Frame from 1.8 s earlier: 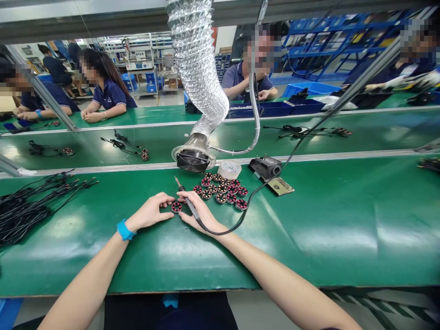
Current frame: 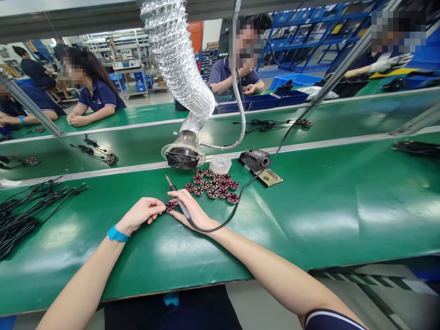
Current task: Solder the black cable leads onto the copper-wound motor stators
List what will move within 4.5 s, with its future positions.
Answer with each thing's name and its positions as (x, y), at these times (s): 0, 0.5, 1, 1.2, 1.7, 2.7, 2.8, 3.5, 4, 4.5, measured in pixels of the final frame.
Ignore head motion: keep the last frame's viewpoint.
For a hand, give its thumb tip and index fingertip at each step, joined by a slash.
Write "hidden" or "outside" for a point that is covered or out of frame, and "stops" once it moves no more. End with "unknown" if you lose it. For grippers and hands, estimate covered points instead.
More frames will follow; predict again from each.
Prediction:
grey soldering iron: (181, 204) (182, 201) (182, 190) (182, 194) (185, 198) (181, 202) stops
red copper-wound stator: (170, 205) (170, 207) (163, 193) (165, 188) stops
red copper-wound stator: hidden hidden hidden hidden (179, 200) (171, 207) stops
left hand: (169, 207)/(165, 212) (164, 213)/(163, 203) (168, 197)/(163, 192) (166, 192)/(158, 181) (166, 201)/(165, 204) (170, 205)/(171, 204) (170, 205)/(169, 206) (163, 197)/(162, 200) (169, 201)/(162, 211) (169, 207)/(164, 213)
right hand: (172, 212)/(168, 194) (181, 206)/(168, 191) (186, 195)/(173, 185) (182, 199)/(172, 187) (181, 204)/(172, 188) (171, 214)/(168, 195) stops

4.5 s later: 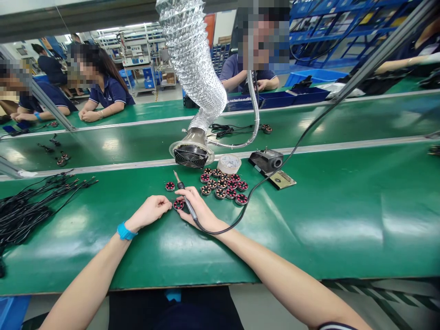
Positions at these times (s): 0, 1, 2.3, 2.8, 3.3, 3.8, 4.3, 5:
grey soldering iron: (187, 200) (186, 202) (186, 203) (187, 201) (191, 198) (193, 198) (178, 193) (170, 191)
red copper-wound stator: (179, 204) (175, 206) (175, 207) (181, 204) (187, 196) (186, 197) hidden hidden
coiled black cable: hidden hidden (79, 235) (92, 230) (92, 230) (92, 230) (85, 232) (89, 232)
thin silver solder wire: hidden hidden hidden hidden hidden (124, 152) (118, 161) (125, 160)
left hand: (175, 204)/(170, 210) (166, 190)/(164, 196) (133, 220)/(132, 214) (112, 163)/(119, 163) unknown
right hand: (180, 211)/(175, 194) (178, 210)/(173, 196) (177, 208)/(173, 195) (182, 210)/(175, 193) (188, 203)/(181, 186) (188, 202)/(181, 187) (172, 195)/(166, 181) (167, 194)/(157, 181)

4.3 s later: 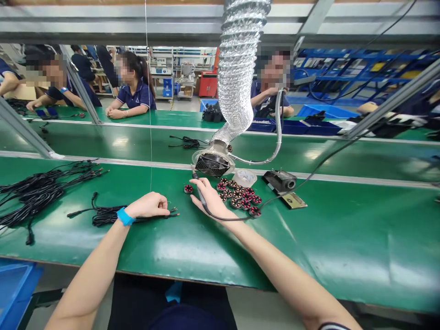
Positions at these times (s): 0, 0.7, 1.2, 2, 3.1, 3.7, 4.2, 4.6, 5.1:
grey soldering iron: (201, 194) (192, 192) (193, 199) (194, 200) (192, 201) (209, 196) (209, 200) (209, 201) (212, 198)
red copper-wound stator: (188, 189) (187, 192) (180, 203) (181, 204) stops
thin silver solder wire: (151, 156) (157, 156) (159, 149) (162, 150) (160, 154) stops
left hand: (172, 213)/(165, 214) (175, 215)/(172, 216) (177, 203)/(174, 201) (179, 197)/(177, 201) (182, 200)/(179, 206) (180, 197)/(177, 201) stops
right hand: (194, 196)/(190, 182) (188, 194)/(181, 181) (181, 202)/(180, 188) (183, 200)/(185, 188) (185, 200)/(182, 190) (200, 189)/(195, 190) (198, 193)/(192, 198) (198, 193)/(192, 198) (201, 190)/(195, 195)

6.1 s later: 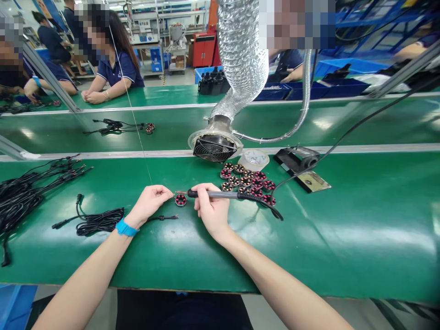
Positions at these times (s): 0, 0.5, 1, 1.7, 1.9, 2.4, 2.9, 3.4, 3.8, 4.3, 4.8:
grey soldering iron: (213, 194) (207, 195) (185, 196) (184, 199) (187, 197) (211, 201) (207, 201) (210, 199) (207, 199) (212, 199) (212, 199)
right hand: (200, 185)/(193, 191) (195, 186)/(188, 190) (179, 195)/(170, 183) (179, 197)/(169, 186) (180, 194)/(173, 183) (195, 193)/(188, 199) (192, 194)/(186, 201) (196, 192)/(189, 199) (194, 192)/(188, 199) (198, 191)/(191, 197) (197, 191)/(191, 196)

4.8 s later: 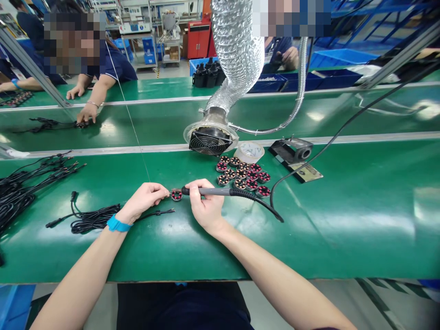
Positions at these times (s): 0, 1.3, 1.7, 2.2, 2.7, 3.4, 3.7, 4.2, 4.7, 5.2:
grey soldering iron: (208, 192) (180, 194) (181, 193) (177, 198) (183, 195) (185, 196) (200, 195) (212, 202) (209, 201) (213, 199)
left hand: (170, 192)/(168, 199) (172, 194)/(170, 199) (170, 197)/(167, 202) (171, 193)/(170, 199) (167, 195)/(167, 202) (167, 197)/(167, 205) stops
right hand: (193, 184)/(186, 189) (174, 192)/(164, 182) (176, 194)/(166, 183) (175, 198)/(161, 189) (178, 200)/(168, 185) (178, 200)/(170, 184) (187, 187)/(182, 184) (195, 193)/(188, 202) (191, 194)/(184, 202) (197, 190)/(188, 198)

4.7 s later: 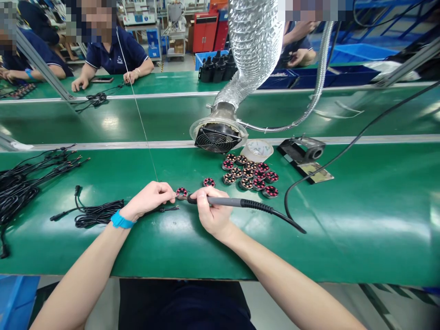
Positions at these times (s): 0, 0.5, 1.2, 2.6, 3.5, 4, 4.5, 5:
grey soldering iron: (217, 200) (221, 198) (217, 200) (191, 194) (188, 191) (187, 186) stops
thin silver solder wire: (148, 145) (147, 145) (148, 146) (146, 141) (141, 133) (133, 130) (136, 130) (138, 131)
left hand: (175, 195)/(173, 205) (175, 196)/(173, 205) (176, 197)/(173, 205) (176, 195)/(173, 204) (177, 186)/(172, 196) (175, 185)/(168, 192) stops
right hand: (199, 192)/(190, 200) (205, 188)/(195, 196) (200, 191)/(192, 201) (188, 201)/(178, 178) (183, 196)/(175, 179) (182, 192)/(177, 177) stops

